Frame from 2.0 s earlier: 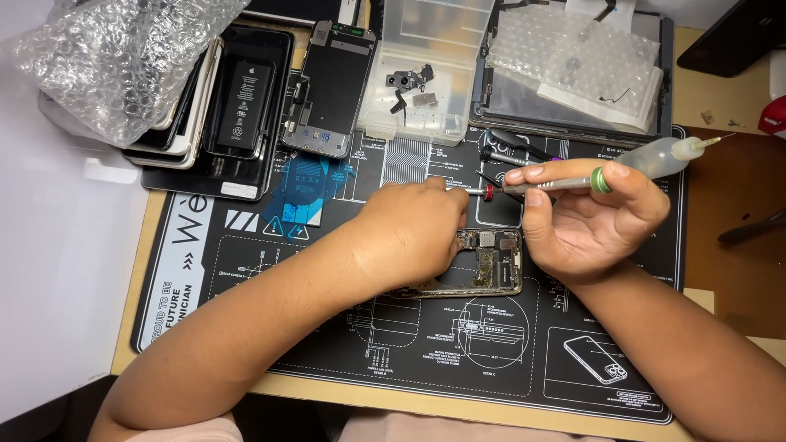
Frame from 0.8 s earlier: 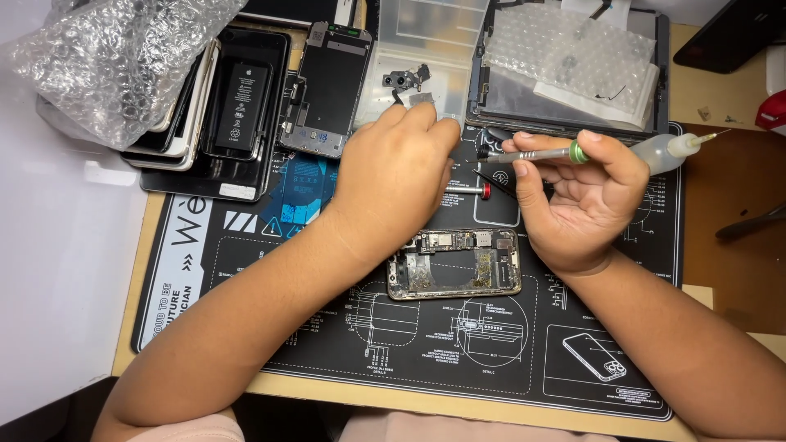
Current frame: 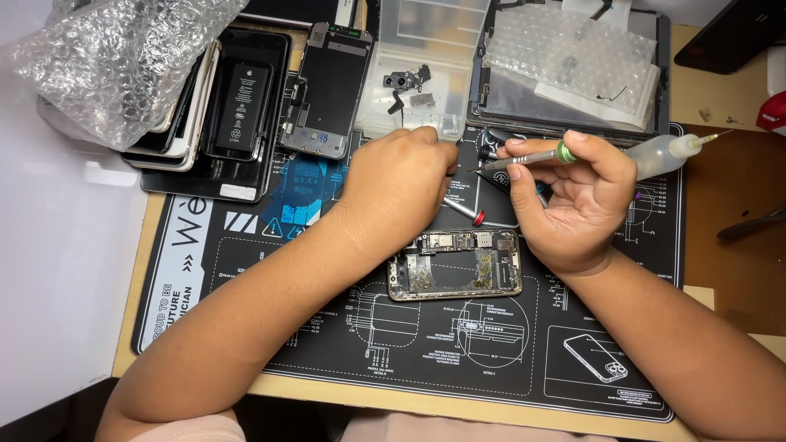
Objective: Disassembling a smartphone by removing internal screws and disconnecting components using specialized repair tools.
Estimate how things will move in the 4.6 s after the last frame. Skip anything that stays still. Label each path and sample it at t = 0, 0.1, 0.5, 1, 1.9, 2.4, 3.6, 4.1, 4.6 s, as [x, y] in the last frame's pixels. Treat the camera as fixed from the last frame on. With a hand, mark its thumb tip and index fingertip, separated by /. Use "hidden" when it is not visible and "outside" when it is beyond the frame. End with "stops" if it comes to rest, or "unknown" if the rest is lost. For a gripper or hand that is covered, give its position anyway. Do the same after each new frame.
green-capped screwdriver: [528, 158] [526, 160] [538, 153] [536, 168] [503, 189] [503, 188] [533, 164] [518, 169] [518, 164]
left hand: [438, 174]/[441, 175] [450, 182]/[446, 180] [455, 177]/[453, 185] [432, 105]/[414, 109] [404, 116]/[415, 123] [400, 120]/[412, 125] [394, 191]/[409, 183] [395, 203]/[413, 202] [372, 212]/[404, 214]
right hand: [517, 168]/[572, 141] [515, 169]/[562, 138] [524, 163]/[580, 131] [519, 178]/[576, 151] [490, 198]/[524, 172] [492, 197]/[526, 171] [520, 165]/[561, 128] [527, 180]/[510, 157] [528, 171]/[517, 155]

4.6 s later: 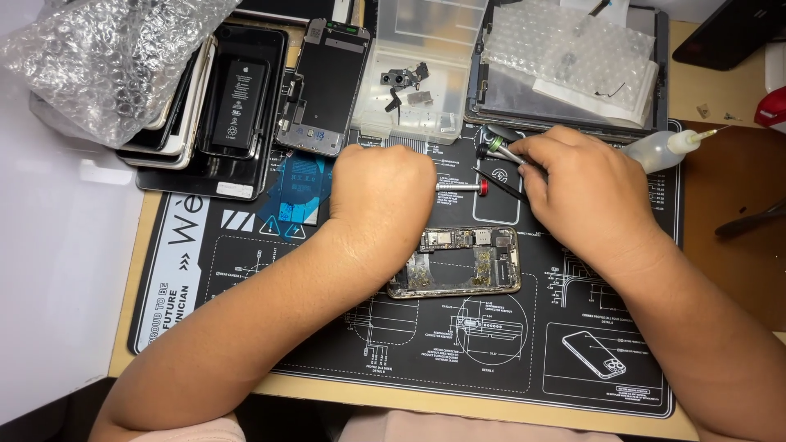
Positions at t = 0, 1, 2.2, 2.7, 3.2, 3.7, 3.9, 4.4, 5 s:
green-capped screwdriver: [517, 160] [503, 169] [494, 165] stops
blue-capped screwdriver: hidden [534, 187] [547, 152] [548, 159] [503, 188] [486, 192] [484, 194] stops
opened smartphone chassis: [453, 262] [453, 262] [471, 262] [455, 263] [442, 261] stops
left hand: [370, 209]/[403, 211] [376, 204]/[403, 210] [459, 232]/[471, 227] [466, 241]/[469, 208] [443, 226]/[438, 213] [443, 226]/[436, 214] [444, 227]/[437, 214] [444, 225]/[435, 214] [445, 226]/[431, 212]
right hand: [527, 167]/[516, 151] [514, 178]/[512, 164] [547, 184]/[558, 184] [539, 171]/[540, 158] [491, 207]/[529, 149] [480, 202]/[501, 159] [480, 206]/[499, 164] [468, 209]/[487, 182] [473, 207]/[490, 179]

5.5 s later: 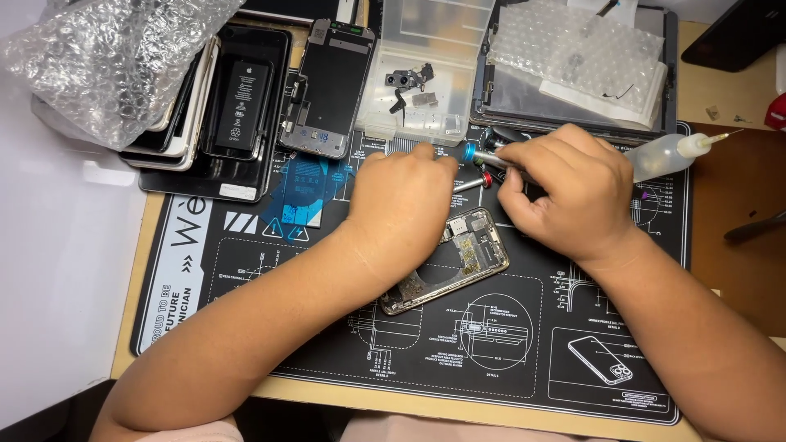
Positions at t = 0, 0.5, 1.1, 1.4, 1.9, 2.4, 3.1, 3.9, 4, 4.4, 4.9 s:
red-capped screwdriver: [468, 185] [474, 189] [512, 143] [540, 154] [580, 189] [525, 199] [485, 210] [473, 218] [473, 215] [473, 213] [458, 226]
left hand: [427, 191]/[439, 178] [433, 192]/[444, 182] [492, 159]/[483, 156] [514, 169]/[501, 159] [461, 202]/[449, 208] [448, 207]/[437, 216] [439, 220]/[442, 219] stops
right hand: [513, 163]/[505, 155] [516, 165]/[514, 155] [535, 162]/[516, 150] [518, 174]/[522, 160] [565, 186]/[584, 180] [510, 207]/[569, 167] [468, 215]/[501, 186] [460, 218]/[486, 193] [462, 219]/[488, 192] [466, 217]/[494, 189] [451, 222]/[469, 195]

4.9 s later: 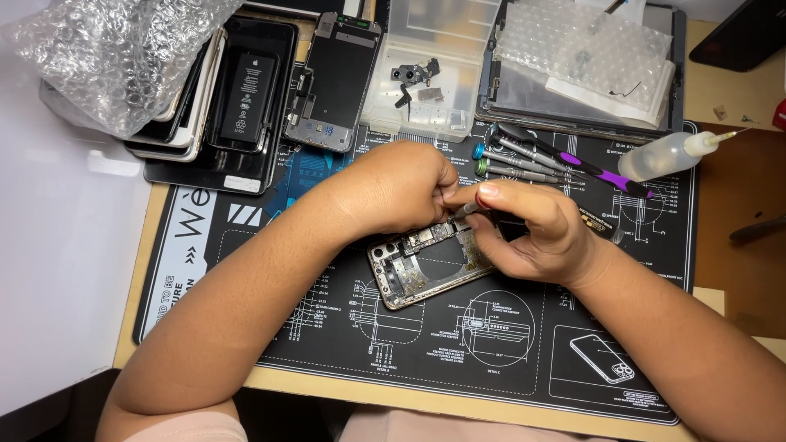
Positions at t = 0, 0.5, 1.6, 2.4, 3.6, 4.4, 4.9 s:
red-capped screwdriver: [472, 207] [473, 204] [476, 202] [491, 197] [501, 154] [508, 188] [500, 192]
left hand: [440, 214]/[441, 215] [443, 214]/[444, 215] [443, 213]/[443, 214] [442, 214]/[443, 214] [435, 190]/[427, 201] [431, 210]/[428, 214] [439, 209]/[428, 212]
right hand: [457, 216]/[476, 188] [464, 212]/[481, 184] [466, 216]/[489, 181] [482, 209]/[519, 167] [491, 168]/[536, 124] [495, 203]/[533, 165] [488, 203]/[518, 170]

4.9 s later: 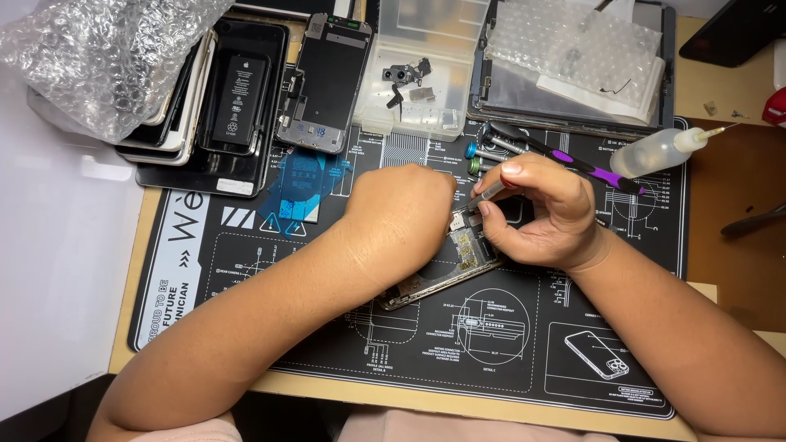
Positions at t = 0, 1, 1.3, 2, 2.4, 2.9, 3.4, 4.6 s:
red-capped screwdriver: [491, 192] [479, 194] [481, 196] [482, 198] [488, 191] [504, 177] [506, 149] [520, 152]
left hand: [432, 208]/[421, 212] [428, 208]/[421, 213] [426, 207]/[421, 213] [423, 206]/[418, 212] [411, 205]/[404, 202] [412, 201]/[409, 199] [415, 178]/[423, 183] [420, 198]/[426, 201]
right hand: [480, 202]/[508, 169] [470, 201]/[486, 173] [471, 203]/[489, 179] [477, 198]/[491, 175] [476, 201]/[500, 168] [492, 191]/[532, 144] [488, 162]/[535, 117] [498, 166]/[550, 121]

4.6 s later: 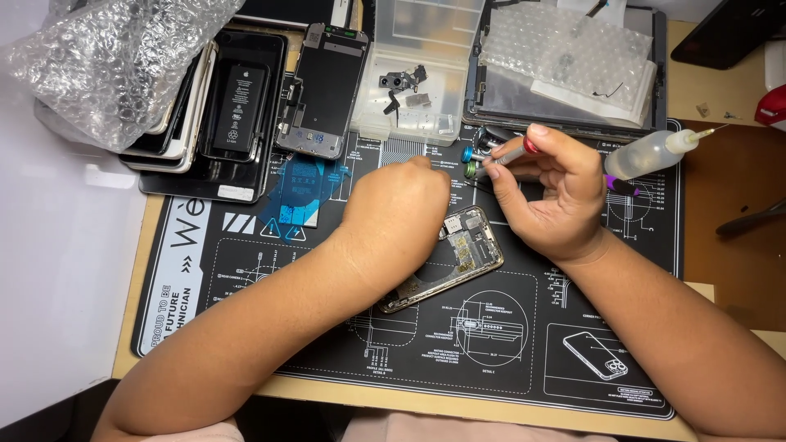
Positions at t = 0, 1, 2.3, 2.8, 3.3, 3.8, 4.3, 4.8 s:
red-capped screwdriver: [511, 155] [505, 178] [519, 224] [519, 224] [519, 224] [519, 224] [519, 224] hidden
thin metal pry tool: hidden hidden [494, 191] [510, 196] [510, 196] [518, 139] [559, 173] [526, 210]
left hand: [416, 201]/[423, 204] [442, 203]/[435, 210] [449, 228]/[436, 207] [457, 234]/[450, 209] [454, 233]/[449, 218] [455, 236]/[445, 228] [453, 235]/[460, 208] [453, 234]/[455, 216]
right hand: [493, 169]/[542, 124] [495, 184]/[506, 151] [537, 196]/[542, 201] [525, 193]/[514, 185] [531, 205]/[525, 202] [532, 175]/[522, 159] [535, 173]/[538, 171] [493, 215]/[496, 212]

